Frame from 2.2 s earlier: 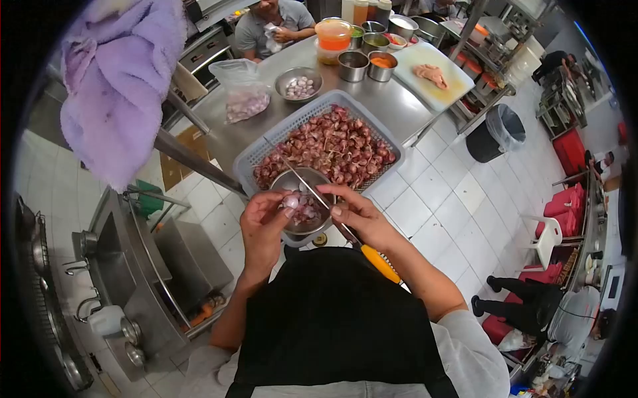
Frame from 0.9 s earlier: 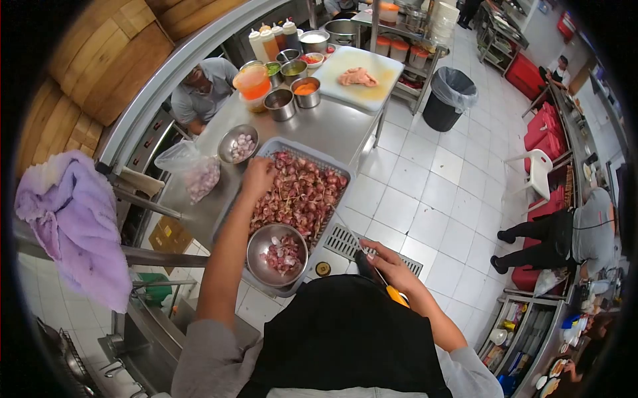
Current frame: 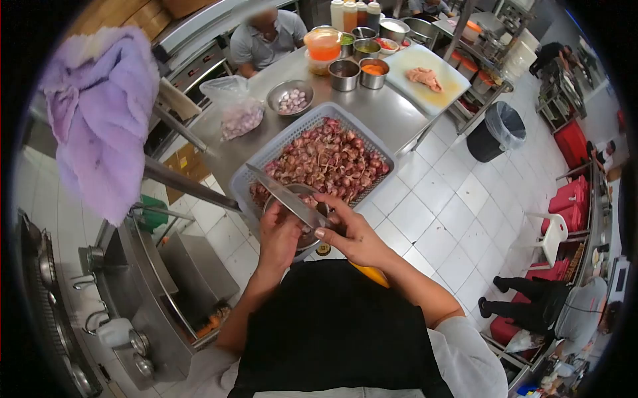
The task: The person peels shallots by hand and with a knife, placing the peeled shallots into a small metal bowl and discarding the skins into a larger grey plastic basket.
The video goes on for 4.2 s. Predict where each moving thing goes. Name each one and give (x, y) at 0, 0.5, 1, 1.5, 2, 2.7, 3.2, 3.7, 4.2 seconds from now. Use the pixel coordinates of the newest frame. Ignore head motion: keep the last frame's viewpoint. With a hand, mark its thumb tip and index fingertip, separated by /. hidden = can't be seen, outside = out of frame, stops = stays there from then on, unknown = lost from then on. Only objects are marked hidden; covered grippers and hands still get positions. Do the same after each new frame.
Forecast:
knife with yellow handle: (317, 221) (306, 229) (307, 221) (324, 220) (332, 224) (322, 245) (331, 245) (317, 236) (311, 237)
small shallot: (302, 203) (301, 211) (305, 215) (301, 214) (288, 213) (287, 226) (300, 226) (302, 218) (301, 219)
left hand: (297, 209)/(296, 194) (290, 221)/(290, 203) (298, 224)/(302, 209) (292, 218)/(296, 204) (279, 215)/(282, 201) (277, 217)/(277, 213) (292, 223)/(291, 216) (294, 224)/(296, 211) (294, 226)/(296, 212)
right hand: (319, 234)/(318, 199) (309, 244)/(311, 206) (311, 221)/(316, 210) (324, 206)/(321, 214) (328, 210)/(327, 205) (318, 237)/(308, 218) (322, 233)/(309, 220) (319, 247)/(315, 219) (316, 251)/(314, 216)

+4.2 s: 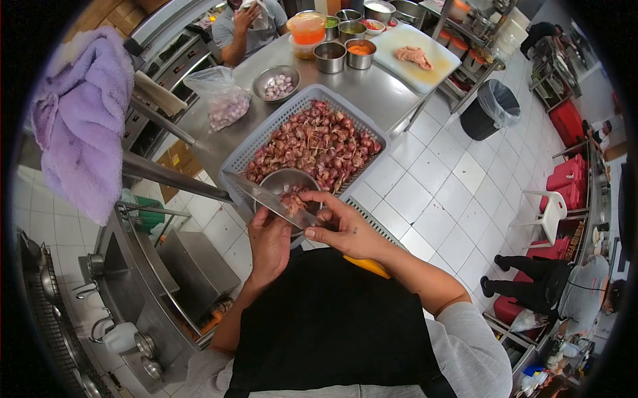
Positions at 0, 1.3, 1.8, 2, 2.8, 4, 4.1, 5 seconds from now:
knife with yellow handle: (302, 221) (314, 206) (309, 222) (291, 219) (322, 219) (291, 219) (291, 221) (320, 210)
small shallot: (291, 203) (270, 203) stops
left hand: (284, 210)/(285, 196) (266, 207)/(265, 194) (270, 208)/(269, 197) (272, 209)/(272, 197) (266, 209)/(270, 193) (264, 213)/(266, 195) (263, 212)/(268, 195) (269, 208)/(271, 190)
right hand: (308, 235)/(304, 199) (299, 187)/(302, 192) (298, 215)/(292, 194) (292, 228)/(286, 197) (306, 204)/(298, 188) (294, 231)/(282, 200) (295, 227)/(282, 198) (310, 199)/(294, 186)

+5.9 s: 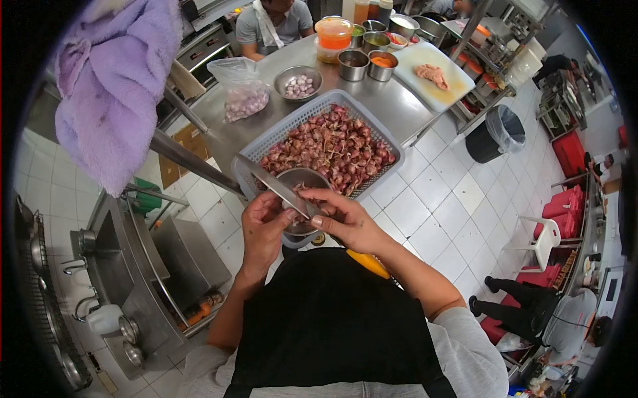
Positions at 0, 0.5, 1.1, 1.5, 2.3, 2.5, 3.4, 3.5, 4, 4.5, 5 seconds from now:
knife with yellow handle: (313, 213) (314, 215) (329, 213) (313, 219) (311, 220) (331, 225) (330, 226) (331, 220) (329, 220) (380, 234) (404, 246)
small shallot: (290, 204) (294, 197) (291, 200) (295, 201) (292, 201) (293, 203) (292, 204) (292, 201) (277, 199) (287, 146) (297, 78)
left hand: (293, 211)/(289, 191) (290, 208)/(289, 187) (288, 208)/(288, 186) (293, 211)/(289, 189) (291, 214)/(288, 191) (293, 210)/(290, 189) (287, 209)/(288, 190) (286, 207)/(289, 188) (273, 206)/(274, 190) (281, 141)/(287, 136) (297, 78)/(292, 72)
right hand: (314, 222)/(305, 193) (317, 228)/(309, 191) (326, 213)/(316, 186) (316, 233)/(308, 198) (316, 234)/(308, 198) (325, 222)/(311, 194) (323, 218)/(306, 196) (327, 210)/(305, 193) (322, 212)/(316, 190) (374, 216)/(369, 206) (405, 239)/(402, 229)

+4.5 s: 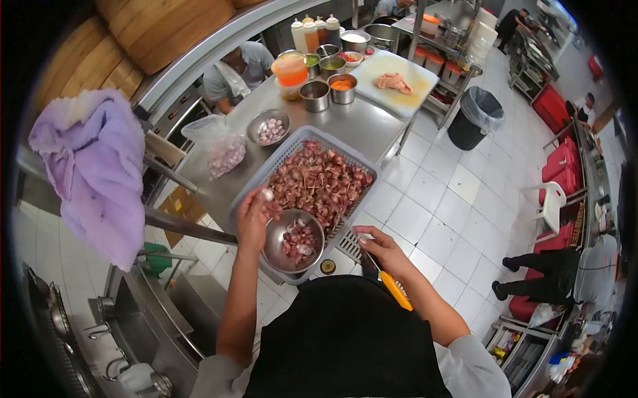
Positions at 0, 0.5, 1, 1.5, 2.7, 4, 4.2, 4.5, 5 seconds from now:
knife with yellow handle: (370, 256) (397, 260) (397, 257) (389, 240) (295, 247) (300, 253) (300, 252) (298, 252) (312, 245)
small shallot: (266, 195) (263, 125) hidden hidden hidden hidden hidden hidden hidden
small shallot: hidden hidden hidden (317, 159) (295, 242) (285, 240) stops
left hand: (259, 192)/(265, 186) (264, 126)/(258, 120) (328, 161)/(327, 149) (318, 159)/(320, 150) (288, 252)/(287, 238) (277, 244)/(277, 233) (282, 244)/(282, 233) (286, 247)/(286, 236) (285, 243)/(288, 230)
right hand: (360, 241)/(354, 232) (396, 254)/(392, 245) (397, 254)/(393, 244) (387, 238)/(383, 226) (295, 257)/(300, 236) (303, 259)/(296, 239) (302, 259)/(295, 235) (300, 256)/(297, 238) (305, 232)/(306, 240)

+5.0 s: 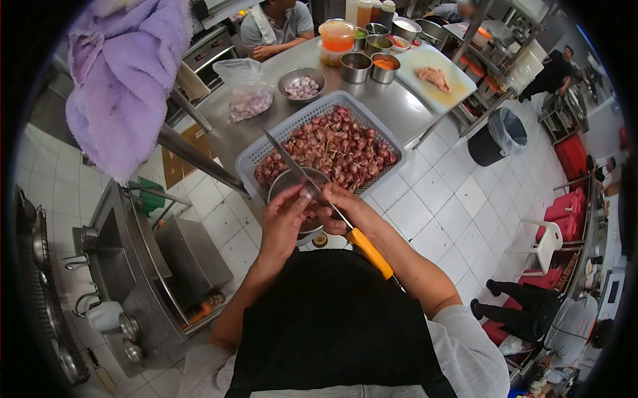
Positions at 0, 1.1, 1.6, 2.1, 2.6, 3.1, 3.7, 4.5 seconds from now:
knife with yellow handle: (330, 204) (312, 214) (311, 216) (323, 221) (326, 225) (332, 224) (325, 224) (335, 219)
small shallot: (304, 195) (296, 195) (296, 198) (296, 204) (298, 207) (304, 203) (301, 203) (299, 199)
left hand: (301, 197)/(306, 184) (291, 203)/(292, 185) (292, 207)/(294, 189) (291, 210)/(296, 192) (292, 214)/(297, 195) (298, 205)/(300, 189) (296, 203)/(295, 189) (295, 204)/(295, 187)
right hand: (327, 189)/(324, 198) (314, 224)/(308, 195) (312, 231)/(307, 196) (320, 223)/(306, 200) (322, 225)/(307, 202) (327, 219)/(312, 196) (325, 221)/(311, 193) (333, 213)/(321, 187)

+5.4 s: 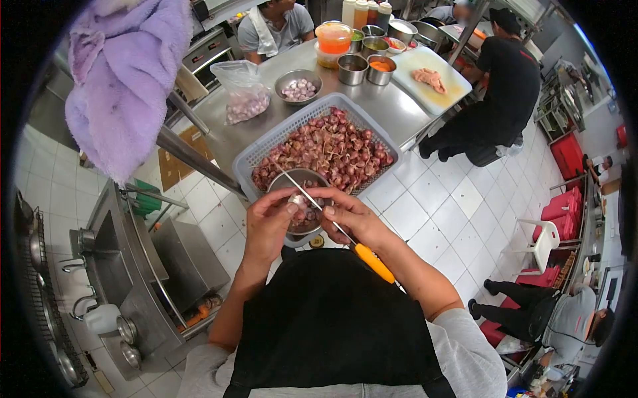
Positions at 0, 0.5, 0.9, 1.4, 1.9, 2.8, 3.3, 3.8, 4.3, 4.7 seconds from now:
knife with yellow handle: (333, 222) (327, 221) (333, 221) (318, 217) (320, 219) (338, 214) (336, 221) (384, 218) (408, 232) (378, 223)
small shallot: (297, 203) (295, 201) (295, 197) (296, 200) (297, 202) (290, 198) (261, 197) (284, 117) hidden hidden
left hand: (293, 205)/(294, 190) (289, 204)/(290, 189) (294, 203)/(295, 186) (294, 203)/(294, 188) (296, 207)/(293, 188) (287, 204)/(287, 186) (258, 199)/(258, 187) (283, 115)/(281, 112) (308, 117)/(307, 111) (289, 180)/(288, 163)
right hand: (326, 213)/(308, 194) (323, 218)/(308, 195) (327, 212)/(309, 193) (319, 221)/(309, 191) (322, 221)/(308, 193) (335, 202)/(314, 187) (326, 210)/(316, 192) (385, 206)/(373, 197) (412, 224)/(401, 215) (376, 210)/(366, 203)

